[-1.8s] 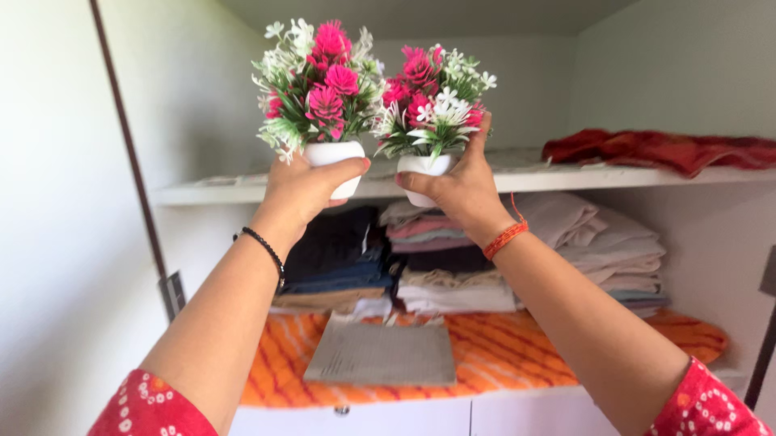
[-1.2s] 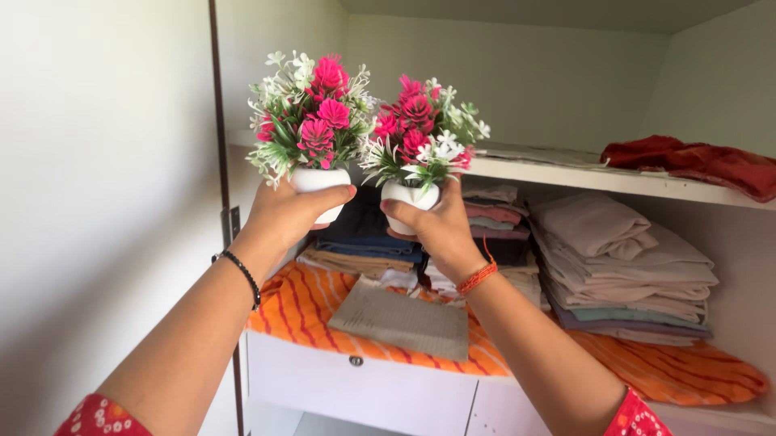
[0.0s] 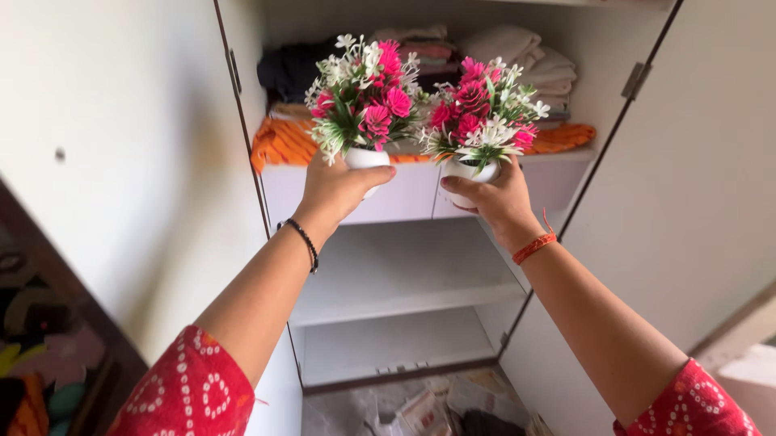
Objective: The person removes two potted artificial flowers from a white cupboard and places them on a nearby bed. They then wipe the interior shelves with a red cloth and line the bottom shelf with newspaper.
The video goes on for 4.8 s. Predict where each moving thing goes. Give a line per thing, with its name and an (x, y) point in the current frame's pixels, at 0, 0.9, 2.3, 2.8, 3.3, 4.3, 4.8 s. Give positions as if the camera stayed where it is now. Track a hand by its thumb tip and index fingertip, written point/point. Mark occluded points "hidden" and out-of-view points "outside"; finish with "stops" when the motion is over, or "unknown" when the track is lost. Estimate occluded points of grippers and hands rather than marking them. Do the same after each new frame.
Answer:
pink and white artificial flowers in white pot: (363, 115) outside hidden hidden hidden hidden hidden
pink and white artificial flowers in white pot: (481, 127) outside outside outside outside hidden hidden
left hand: (391, 172)/(373, 152) (496, 389)/(480, 352) outside outside unknown
right hand: (445, 182)/(476, 150) outside/(688, 419) outside outside outside unknown

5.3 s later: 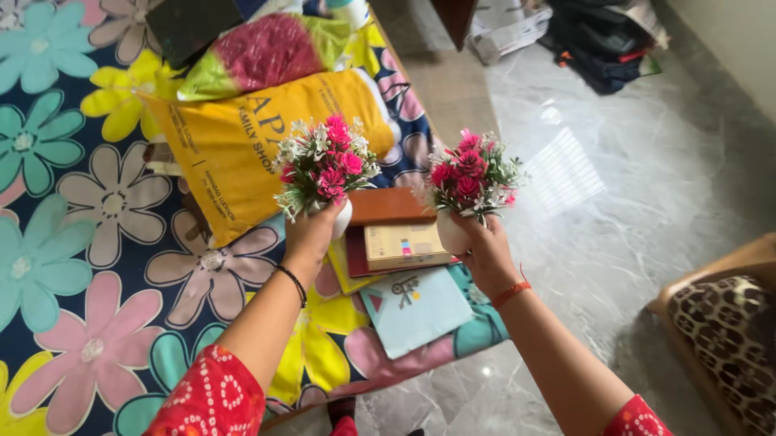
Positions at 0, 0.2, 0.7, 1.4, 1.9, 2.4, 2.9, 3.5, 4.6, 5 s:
pink and white artificial flowers in white pot: (325, 173) (339, 176) (328, 199) (202, 303) (202, 303) hidden hidden hidden hidden hidden
pink and white artificial flowers in white pot: (469, 185) (441, 187) (376, 193) (304, 229) (304, 229) hidden hidden hidden hidden hidden
left hand: (342, 196)/(326, 182) (339, 215)/(322, 204) (331, 220)/(327, 217) (307, 233)/(288, 207) (402, 156)/(392, 119) (490, 77)/(481, 48) (642, 43)/(634, 25) outside outside outside
right hand: (460, 213)/(463, 206) (439, 209)/(435, 209) (372, 217)/(374, 205) (418, 221)/(409, 217) (622, 197)/(603, 183) outside/(753, 123) outside outside outside outside

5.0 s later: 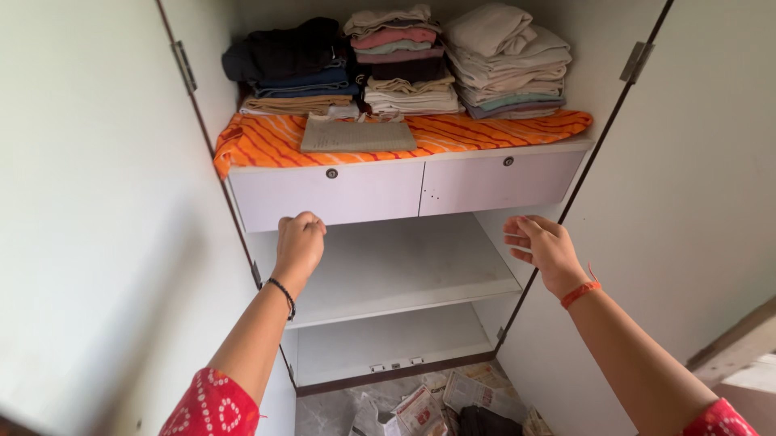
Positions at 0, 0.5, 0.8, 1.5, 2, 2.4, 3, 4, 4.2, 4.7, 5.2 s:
red cloth: hidden hidden outside outside outside outside (506, 14) (500, 9) outside outside outside
left hand: (309, 227)/(325, 234) (309, 190)/(317, 185) (324, 93)/(323, 90) (354, 10)/(344, 6) (356, 23)/(348, 13) (332, 30)/(328, 30) (353, 40)/(338, 34) (336, 39)/(321, 32) (336, 40)/(321, 32) (252, 43)/(236, 32) (249, 42)/(239, 35)
right hand: (522, 219)/(508, 224) (466, 180)/(458, 183) (482, 91)/(478, 92) outside outside outside (505, 23)/(519, 30) (507, 20)/(532, 26) outside outside (406, 22)/(394, 23)

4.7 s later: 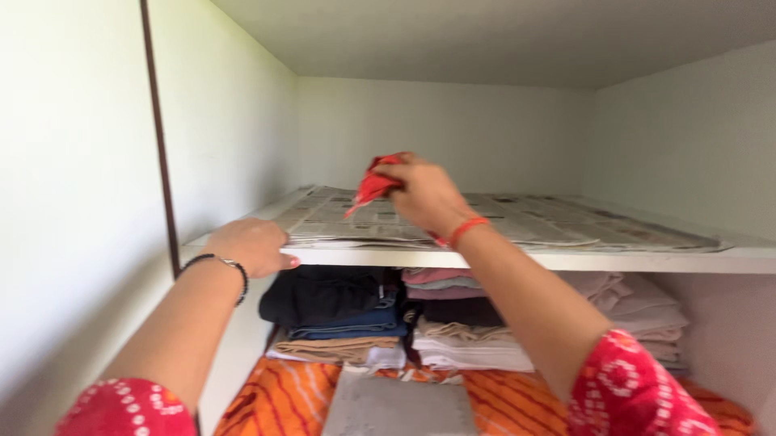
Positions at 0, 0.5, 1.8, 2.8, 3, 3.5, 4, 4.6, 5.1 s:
red cloth: (381, 182) (480, 232) (504, 180) (516, 237) (516, 237) (516, 237) (516, 237) (633, 215) (466, 130)
newspaper sheets: (485, 218) (485, 218) (485, 218) (414, 216) (421, 217) (472, 205) (501, 207) (532, 224) (506, 219)
left hand: (293, 266)/(280, 250) (291, 264)/(283, 252) (283, 257)/(271, 242) (248, 263)/(247, 222) (256, 265)/(247, 219) (306, 261)/(297, 221) (386, 232)/(356, 244) (408, 226)/(390, 232) (327, 218)/(325, 218)
right hand: (393, 191)/(377, 168) (496, 243)/(477, 241) (523, 190)/(512, 166) (388, 238)/(390, 234) (411, 234)/(415, 231) (504, 227)/(507, 224) (565, 195)/(576, 199) (637, 231)/(652, 229) (479, 88)/(483, 95)

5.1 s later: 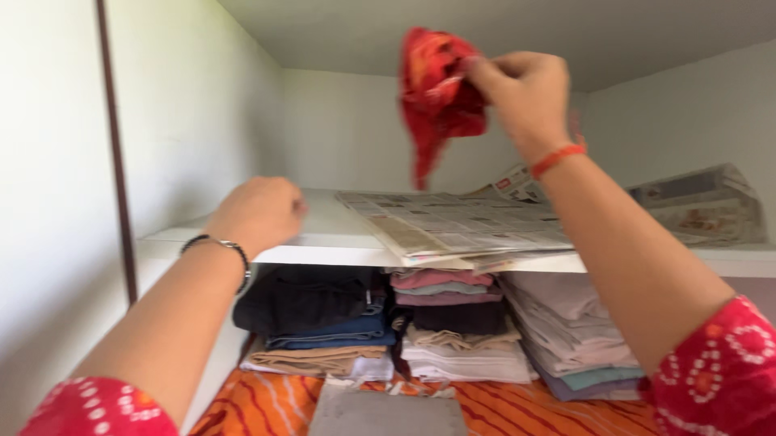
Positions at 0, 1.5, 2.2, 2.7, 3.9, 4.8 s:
red cloth: (439, 97) (273, 217) (419, 408) hidden hidden hidden
newspaper sheets: (515, 222) (515, 222) (515, 222) (523, 199) (628, 374) hidden
left hand: (296, 213)/(295, 213) (199, 252)/(206, 175) (353, 196)/(338, 166) (435, 226)/(437, 222) outside outside
right hand: (471, 64)/(476, 74) (285, 224)/(299, 224) (387, 359)/(405, 369) (664, 260)/(658, 239) outside outside

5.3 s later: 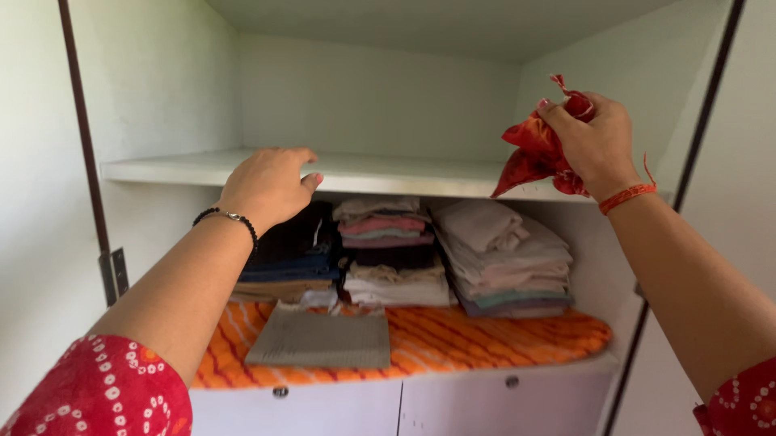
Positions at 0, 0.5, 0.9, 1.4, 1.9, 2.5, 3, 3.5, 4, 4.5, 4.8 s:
red cloth: (542, 148) (492, 177) (320, 183) (488, 173) (413, 174) (320, 188) (476, 176) (359, 163) (275, 157) (330, 162) (463, 175)
left hand: (319, 178)/(310, 164) (283, 194)/(277, 184) (295, 189)/(285, 188) (259, 155)/(236, 153) (259, 163)/(240, 142) (256, 154)/(246, 145) (236, 163)/(224, 159) (225, 167)/(210, 165) (262, 153)/(256, 157) (352, 133)/(339, 130) (374, 138)/(360, 137)
right hand: (541, 106)/(550, 124) (470, 184)/(479, 181) (312, 175)/(315, 193) (476, 176)/(492, 167) (391, 173)/(408, 168) (332, 197)/(336, 203) (459, 162)/(458, 166) (350, 176)/(360, 167) (268, 178)/(260, 177) (329, 171)/(311, 169) (455, 184)/(457, 180)

